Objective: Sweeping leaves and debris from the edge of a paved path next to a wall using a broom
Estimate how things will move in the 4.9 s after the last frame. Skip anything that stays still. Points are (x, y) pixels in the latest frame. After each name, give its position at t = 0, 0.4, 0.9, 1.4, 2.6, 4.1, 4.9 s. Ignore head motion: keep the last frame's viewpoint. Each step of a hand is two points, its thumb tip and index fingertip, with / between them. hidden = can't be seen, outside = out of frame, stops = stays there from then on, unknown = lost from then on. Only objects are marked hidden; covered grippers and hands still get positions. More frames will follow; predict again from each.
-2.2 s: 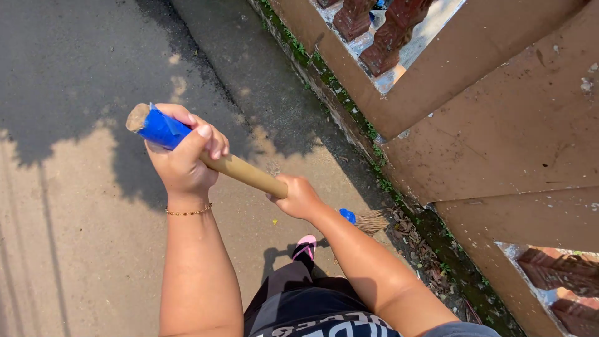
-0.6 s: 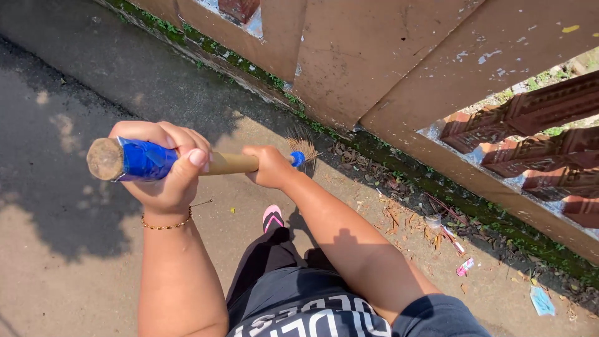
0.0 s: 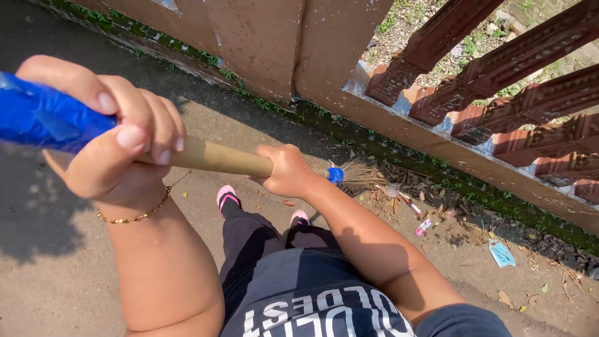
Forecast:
stick broom with blue-taped handle: (239, 163) (241, 185) (230, 258) (238, 299) (293, 315) outside (254, 274)
pile of dry leaves and twigs: (393, 192) (394, 211) (386, 292) (413, 215) stops
left hand: (147, 132)/(103, 114) (221, 198)/(185, 195) (122, 325)/(99, 313) outside (210, 330)/(197, 332) outside outside
right hand: (252, 177)/(260, 169) (252, 188)/(245, 183) (264, 238)/(261, 238) (255, 269)/(261, 267) (305, 303)/(307, 292) (168, 307)/(166, 299) (259, 252)/(258, 245)

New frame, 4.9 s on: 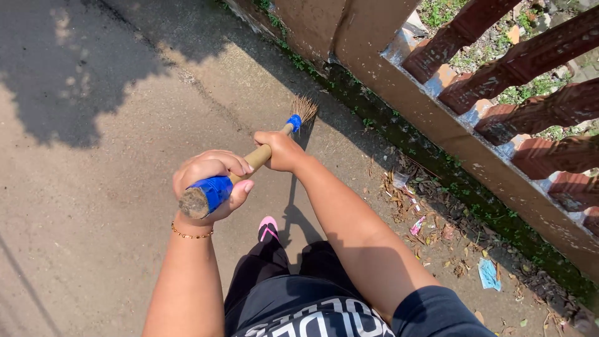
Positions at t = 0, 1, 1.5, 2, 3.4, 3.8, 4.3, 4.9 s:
stick broom with blue-taped handle: (259, 156) (334, 163) (386, 191) (336, 188) (365, 333) outside outside (500, 336)
pile of dry leaves and twigs: (412, 206) (412, 206) (477, 226) (577, 256) outside outside outside outside
left hand: (251, 178)/(225, 178) (354, 184)/(335, 185) (358, 150)/(340, 148) (373, 228)/(348, 231) outside outside outside outside
right hand: (265, 159)/(266, 152) (319, 163)/(321, 157) (379, 205)/(381, 200) (310, 181)/(319, 176) (362, 312)/(362, 304) (353, 319)/(357, 317) (448, 324)/(449, 318) (462, 305)/(466, 300)

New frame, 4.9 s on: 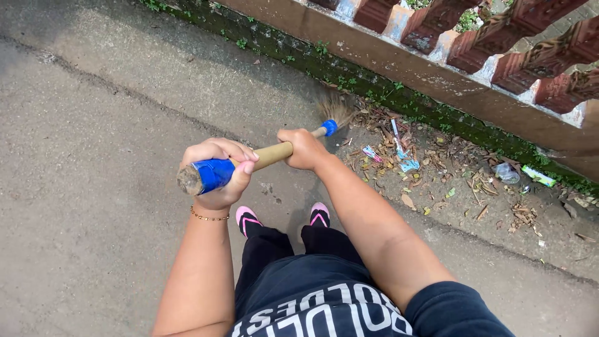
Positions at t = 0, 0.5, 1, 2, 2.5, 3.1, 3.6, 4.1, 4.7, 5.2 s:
stick broom with blue-taped handle: (275, 154) (278, 166) (323, 154) (321, 188) (234, 300) (267, 269) (278, 251) (364, 221) (410, 214) (402, 224)
light blue face mask: (409, 166) (409, 166) (409, 166) (409, 166) (409, 166) (409, 166) (409, 166) (469, 207) (434, 180) (434, 180)
pink and white wrapper: (373, 154) (373, 154) (373, 154) (373, 154) (373, 154) (373, 154) (373, 154) (567, 298) (598, 292) (598, 292)
long red and white wrapper: (397, 137) (397, 137) (397, 137) (397, 137) (397, 137) (397, 137) (397, 137) (520, 234) (458, 186) (458, 186)
pile of dry leaves and twigs: (407, 152) (407, 152) (464, 169) (464, 197) outside (441, 300) (479, 315) (594, 287) outside outside
left hand: (254, 160)/(227, 160) (221, 178)/(182, 187) (280, 139)/(261, 141) (255, 159)/(242, 167) outside (158, 300)/(142, 307) (293, 318)/(263, 334) (328, 235)/(303, 238) (438, 235)/(415, 235) (476, 298)/(450, 309)
right hand: (285, 155)/(285, 149) (285, 161)/(288, 156) (329, 158)/(332, 156) (323, 201)/(324, 193) (238, 268)/(242, 255) (277, 258)/(280, 247) (270, 230)/(274, 221) (364, 214)/(367, 208) (391, 205)/(395, 199) (366, 202)/(370, 198)

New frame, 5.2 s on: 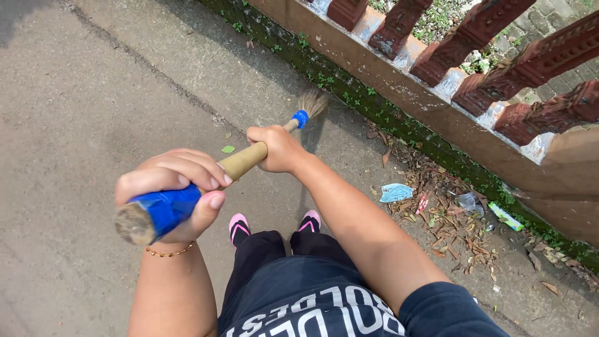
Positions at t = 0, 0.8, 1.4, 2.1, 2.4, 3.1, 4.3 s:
stick broom with blue-taped handle: (249, 157) (300, 161) (323, 185) (159, 269) (174, 292) (177, 263) (272, 317)
pile of dry leaves and twigs: (440, 206) (468, 212) (459, 226) (436, 243) stops
small green leaf: (228, 149) (228, 149) (228, 149) (228, 149) (244, 247) (378, 151) (378, 151)
left hand: (223, 190)/(184, 186) (252, 134)/(222, 124) (266, 151)/(250, 149) outside outside outside outside
right hand: (260, 156)/(261, 150) (316, 173)/(319, 165) (331, 195)/(334, 188) (170, 244)/(174, 240) (208, 266)/(212, 257) (193, 236)/(192, 231) (280, 280)/(281, 279)

